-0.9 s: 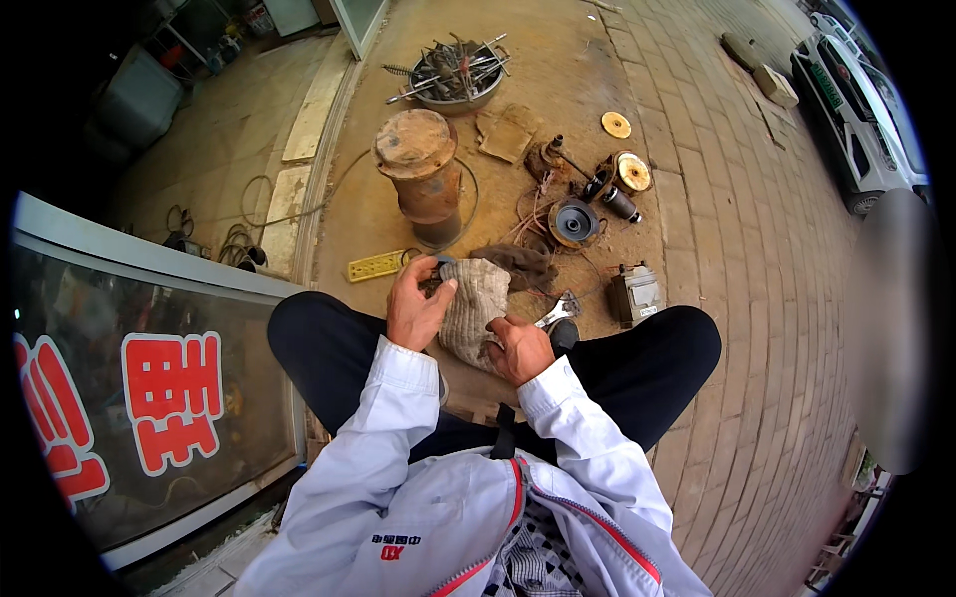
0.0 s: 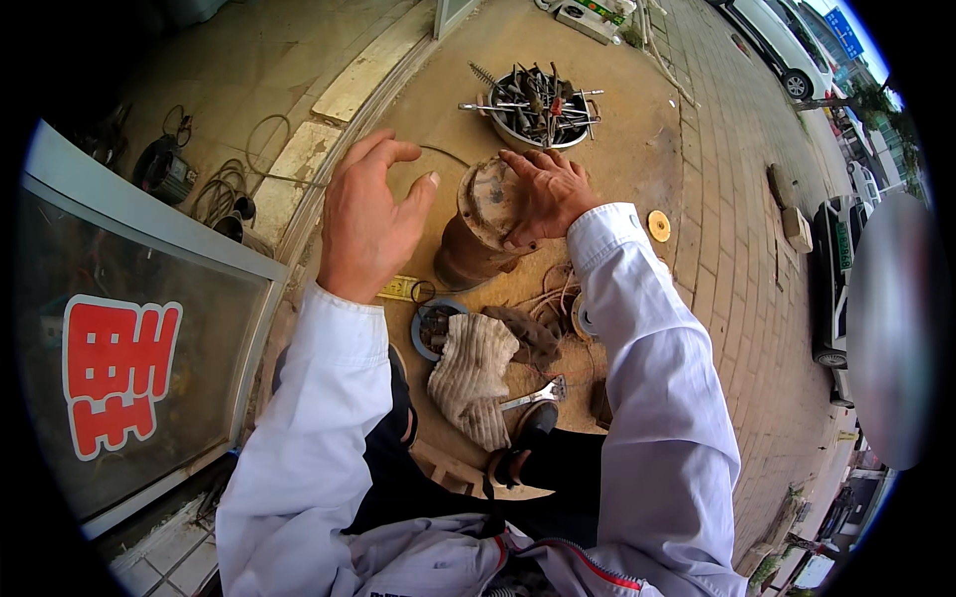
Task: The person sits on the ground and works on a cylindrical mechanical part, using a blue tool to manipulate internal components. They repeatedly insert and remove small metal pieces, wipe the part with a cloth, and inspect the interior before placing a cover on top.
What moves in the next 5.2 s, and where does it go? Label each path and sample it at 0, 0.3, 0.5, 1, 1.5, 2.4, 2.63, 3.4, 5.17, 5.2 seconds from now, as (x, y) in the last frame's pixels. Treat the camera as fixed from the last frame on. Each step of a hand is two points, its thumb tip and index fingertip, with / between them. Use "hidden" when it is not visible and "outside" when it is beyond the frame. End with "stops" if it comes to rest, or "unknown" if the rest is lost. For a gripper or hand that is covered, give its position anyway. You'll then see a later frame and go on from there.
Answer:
rusty round metal cover: (499, 199) (498, 199) (584, 209) (520, 364) (494, 371) (506, 373) stops
dirty beige striped cloth: (471, 376) (471, 376) (471, 376) (471, 376) (471, 376) (477, 381) (475, 374) (481, 384) (456, 410) (456, 410)
left hand: (421, 178)/(403, 152) (414, 177)/(395, 152) (409, 177)/(389, 152) (417, 194)/(401, 168) (411, 201)/(396, 174) (472, 336)/(458, 321) (474, 371)/(448, 375) (459, 383)/(448, 372) (462, 381)/(452, 349) (464, 381)/(454, 351)
right hand: (516, 242)/(506, 151) (520, 238)/(514, 146) (580, 262)/(592, 165) (513, 384)/(536, 336) (478, 393)/(508, 348) (477, 388)/(500, 353) (460, 408)/(478, 372) (461, 403)/(463, 399) (546, 420)/(549, 392) (542, 417)/(544, 389)

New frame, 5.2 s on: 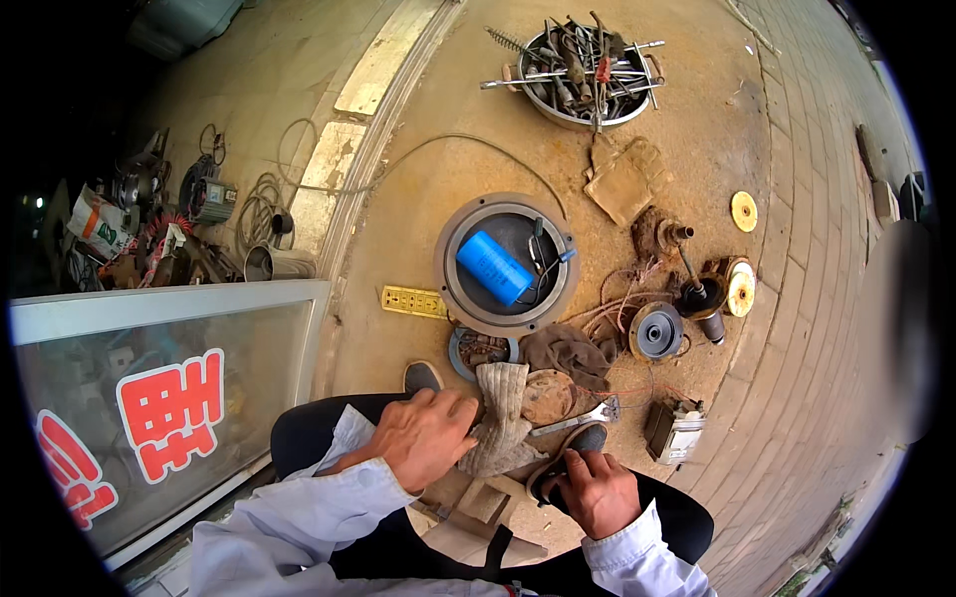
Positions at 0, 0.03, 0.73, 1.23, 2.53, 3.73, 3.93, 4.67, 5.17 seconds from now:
left hand: (470, 445)/(465, 408) (472, 445)/(467, 408) (209, 449)/(204, 418) (131, 222)/(132, 212) (140, 109)/(142, 111) (120, 113)/(122, 115) (121, 114)/(124, 116) (104, 133)/(105, 133) (113, 116)/(115, 116)
right hand: (564, 480)/(574, 452) (561, 475)/(569, 447) (518, 460)/(550, 385) (479, 83)/(502, 64) outside (126, 50)/(129, 50) (114, 62)/(116, 62) (115, 72)/(118, 71) (110, 77)/(111, 76)

